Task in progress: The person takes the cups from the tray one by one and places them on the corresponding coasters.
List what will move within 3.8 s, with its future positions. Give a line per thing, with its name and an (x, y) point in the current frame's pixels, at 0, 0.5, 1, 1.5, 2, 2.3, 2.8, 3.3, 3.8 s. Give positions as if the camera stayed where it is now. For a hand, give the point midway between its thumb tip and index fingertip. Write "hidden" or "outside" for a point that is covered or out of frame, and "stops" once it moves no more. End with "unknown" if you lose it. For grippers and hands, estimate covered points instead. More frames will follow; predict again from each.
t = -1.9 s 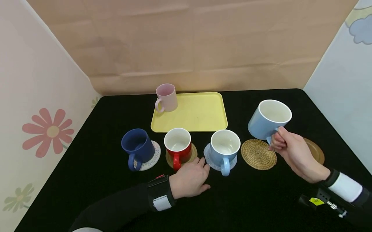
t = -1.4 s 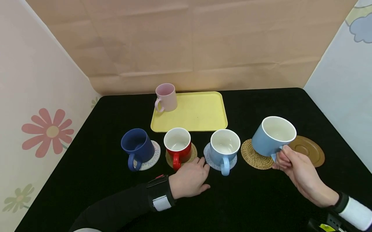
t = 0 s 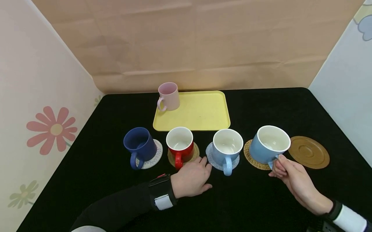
right hand: (287, 166) (286, 167) (284, 167) (284, 167) (282, 165) (283, 164) (302, 152) (307, 122) (299, 118)

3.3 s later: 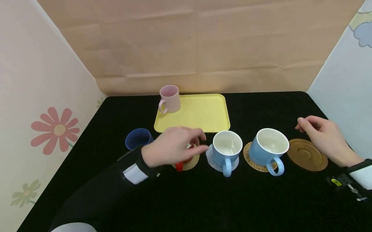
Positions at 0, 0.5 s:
left hand: (209, 147) (168, 98)
right hand: (305, 125) (297, 121)

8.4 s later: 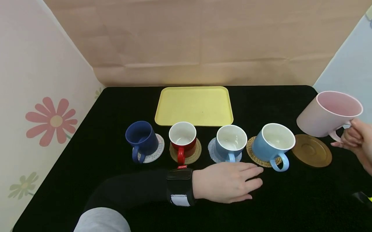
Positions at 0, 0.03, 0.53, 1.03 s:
pink mug: (328, 114) (329, 115) (327, 131) (325, 138)
left hand: (259, 194) (259, 196) (250, 204) (249, 202)
right hand: (360, 131) (360, 132) (358, 150) (355, 156)

